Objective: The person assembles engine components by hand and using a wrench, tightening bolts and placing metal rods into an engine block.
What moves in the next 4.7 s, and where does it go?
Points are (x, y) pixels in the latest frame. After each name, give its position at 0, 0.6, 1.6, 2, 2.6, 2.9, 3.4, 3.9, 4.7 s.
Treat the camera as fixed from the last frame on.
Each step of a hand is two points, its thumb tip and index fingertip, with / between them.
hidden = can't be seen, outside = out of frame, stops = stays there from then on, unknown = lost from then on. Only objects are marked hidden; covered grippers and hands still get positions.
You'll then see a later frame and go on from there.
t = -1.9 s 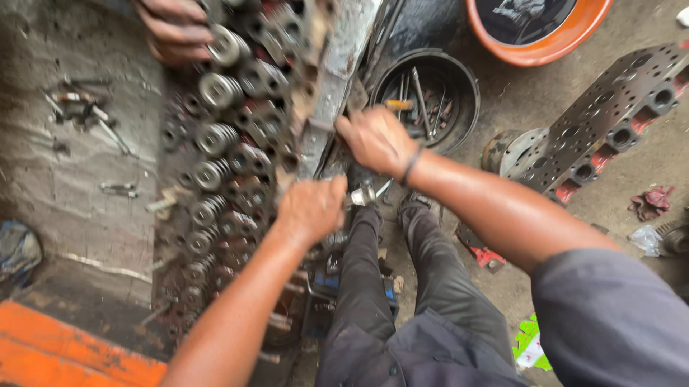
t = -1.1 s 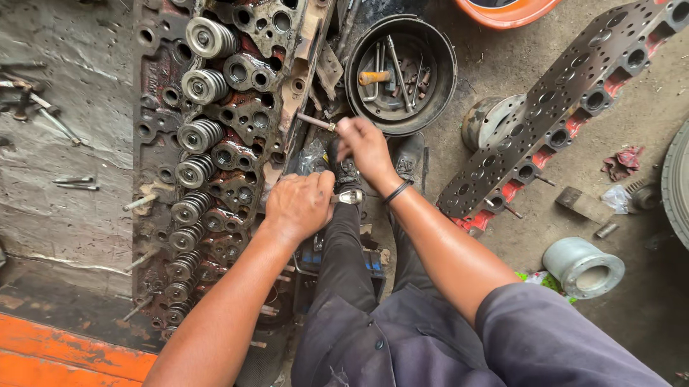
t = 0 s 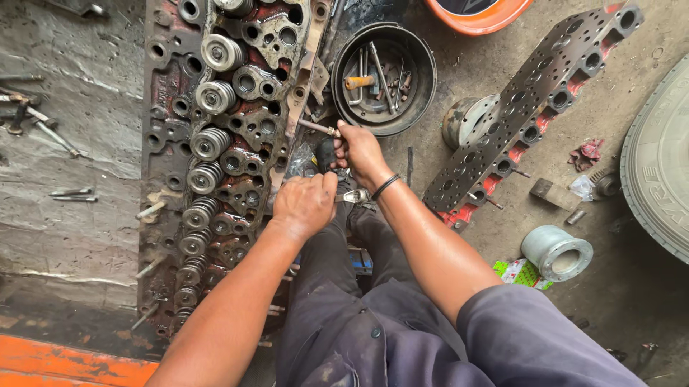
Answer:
offset ring wrench: (347, 197) (352, 186) (348, 183) (350, 185) (351, 187) (352, 186) (344, 193) (344, 159) (354, 180)
silver open-end wrench: hidden hidden hidden hidden hidden hidden hidden (340, 155) (332, 167)
left hand: (330, 194)/(327, 185) (328, 184)/(326, 181) (326, 183)/(324, 179) (327, 183)/(325, 180) (329, 183)/(326, 180) (329, 184)/(326, 179) (337, 184)/(330, 181) (352, 169)/(336, 149) (336, 171)/(330, 170)
right hand: (341, 122)/(340, 138) (344, 121)/(340, 137) (340, 119)/(337, 136) (342, 121)/(338, 131) (343, 125)/(338, 133) (344, 129)/(336, 139) (329, 202)/(322, 191) (334, 187)/(327, 187) (333, 200)/(332, 201)

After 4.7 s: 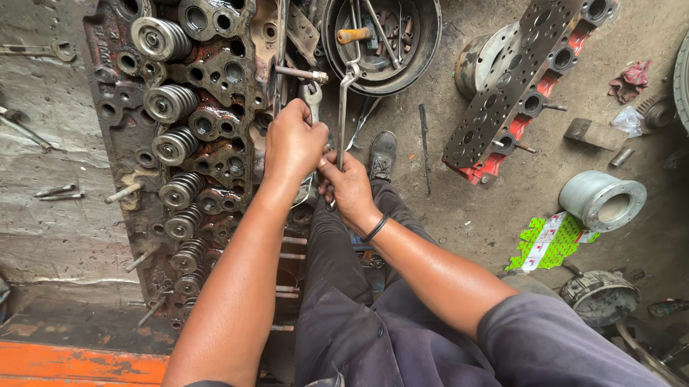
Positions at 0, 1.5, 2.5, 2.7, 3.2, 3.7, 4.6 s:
offset ring wrench: (341, 134) (328, 141) (338, 137) (331, 143) (331, 131) (337, 117) (357, 132)
silver open-end wrench: (312, 120) (317, 115) (317, 117) (316, 132) (306, 119) (306, 119) (325, 127)
left hand: (318, 125)/(311, 125) (317, 116)/(310, 111) (325, 120)/(317, 113) (321, 110)/(324, 107) (310, 96)/(321, 100) (303, 85)/(319, 96) (313, 103)/(318, 97)
right hand: (320, 160)/(320, 162) (330, 150)/(313, 154) (318, 169)/(329, 174) (313, 176)/(326, 182) (301, 173)/(315, 178) (299, 164)/(315, 163) (341, 168)/(336, 156)

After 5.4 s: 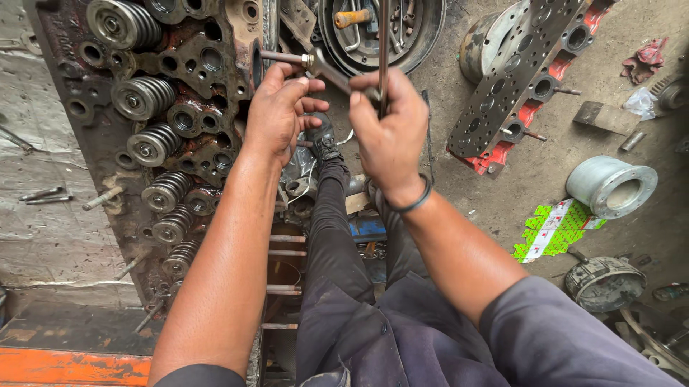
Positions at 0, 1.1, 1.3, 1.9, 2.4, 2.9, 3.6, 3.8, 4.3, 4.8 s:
offset ring wrench: (383, 59) (299, 131) (295, 129) (334, 105) (332, 91) (330, 73) (330, 91) (328, 86) (329, 94) (328, 94)
silver open-end wrench: (342, 83) (311, 108) (310, 108) (305, 83) (306, 80) (308, 79) (308, 86) (308, 73) stops
left hand: (304, 80)/(307, 70) (302, 75)/(311, 69) (307, 77)/(313, 67) (307, 78)/(311, 64) (308, 81)/(318, 72) (310, 82)/(318, 69) (313, 87)/(306, 90) (316, 80)/(310, 85) (314, 84)/(306, 87) (311, 83)/(303, 89)
right hand: (360, 96)/(359, 89) (306, 141)/(306, 129) (305, 145)/(309, 124) (349, 104)/(336, 136) (343, 90)/(328, 112) (341, 70)/(326, 85) (335, 97)/(325, 114) (335, 96)/(326, 115) (336, 105)/(320, 118) (335, 108)/(318, 127)

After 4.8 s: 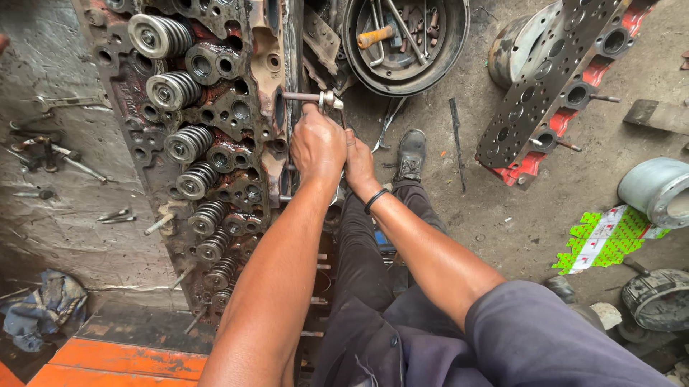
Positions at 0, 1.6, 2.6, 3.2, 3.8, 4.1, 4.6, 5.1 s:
offset ring wrench: (343, 118) (330, 146) (325, 70) (332, 163) (355, 55) (355, 87) (356, 170) (448, 160)
silver open-end wrench: (321, 105) (288, 183) (299, 127) (307, 121) (333, 175) (312, 149) (332, 151) (367, 155)
threaded metal stud: (308, 97) (271, 126) (263, 109) (287, 104) (312, 92) (312, 95) (310, 106) (302, 105)
small hex nut: (329, 99) (303, 121) (301, 107) (313, 104) (339, 92) (338, 96) (334, 108) (326, 106)
left hand: (323, 115)/(317, 120) (278, 194)/(270, 172) (311, 112)/(322, 110) (323, 105)/(330, 103) (329, 185)/(333, 175) (333, 151)/(327, 132) (342, 121)/(340, 115) (386, 166)/(380, 143)
right hand: (350, 132)/(336, 149) (350, 198)/(344, 173) (375, 46)/(379, 18) (333, 222)/(336, 175) (353, 42)/(363, 26) unknown

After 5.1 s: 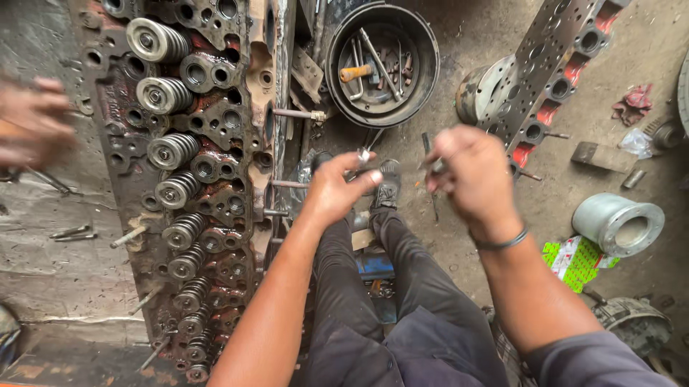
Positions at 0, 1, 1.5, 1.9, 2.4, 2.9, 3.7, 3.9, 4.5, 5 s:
offset ring wrench: (436, 167) (342, 51) (342, 81) (355, 37) (338, 24) (316, 163) (325, 157) (326, 156) (330, 103) (336, 38)
silver open-end wrench: (357, 164) (297, 183) (286, 182) (322, 190) (323, 181) hidden hidden hidden hidden hidden
threaded metal stud: (298, 114) (291, 104) (286, 99) (290, 100) (290, 99) (283, 89) (295, 98) (293, 99) (296, 104) (276, 80)
small hex nut: (321, 116) (315, 107) (309, 101) (314, 103) (310, 101) (306, 92) (317, 100) (316, 101) (319, 106) (302, 84)
left hand: (376, 174)/(370, 154) (308, 186)/(305, 184) (304, 201)/(300, 206) (310, 186)/(305, 190) (309, 182)/(305, 182) (302, 184)/(300, 181) (306, 180)/(302, 175) stops
right hand: (438, 140)/(432, 159) (342, 21)/(335, 39) (320, 93)/(326, 108) (343, 23)/(343, 45) (325, 12)/(324, 34) (321, 183)/(306, 163) (318, 209)/(321, 211) (322, 207)/(322, 208) (338, 106)/(329, 107) (357, 4)/(371, 4)

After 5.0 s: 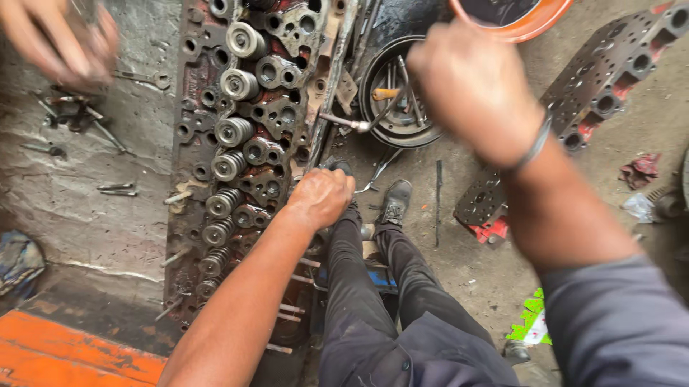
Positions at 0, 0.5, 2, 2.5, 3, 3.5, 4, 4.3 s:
offset ring wrench: (396, 99) (359, 182) hidden (365, 185) (373, 188) (371, 194) (376, 141) (371, 142)
right hand: (418, 77)/(430, 80) (351, 233)/(350, 225) unknown

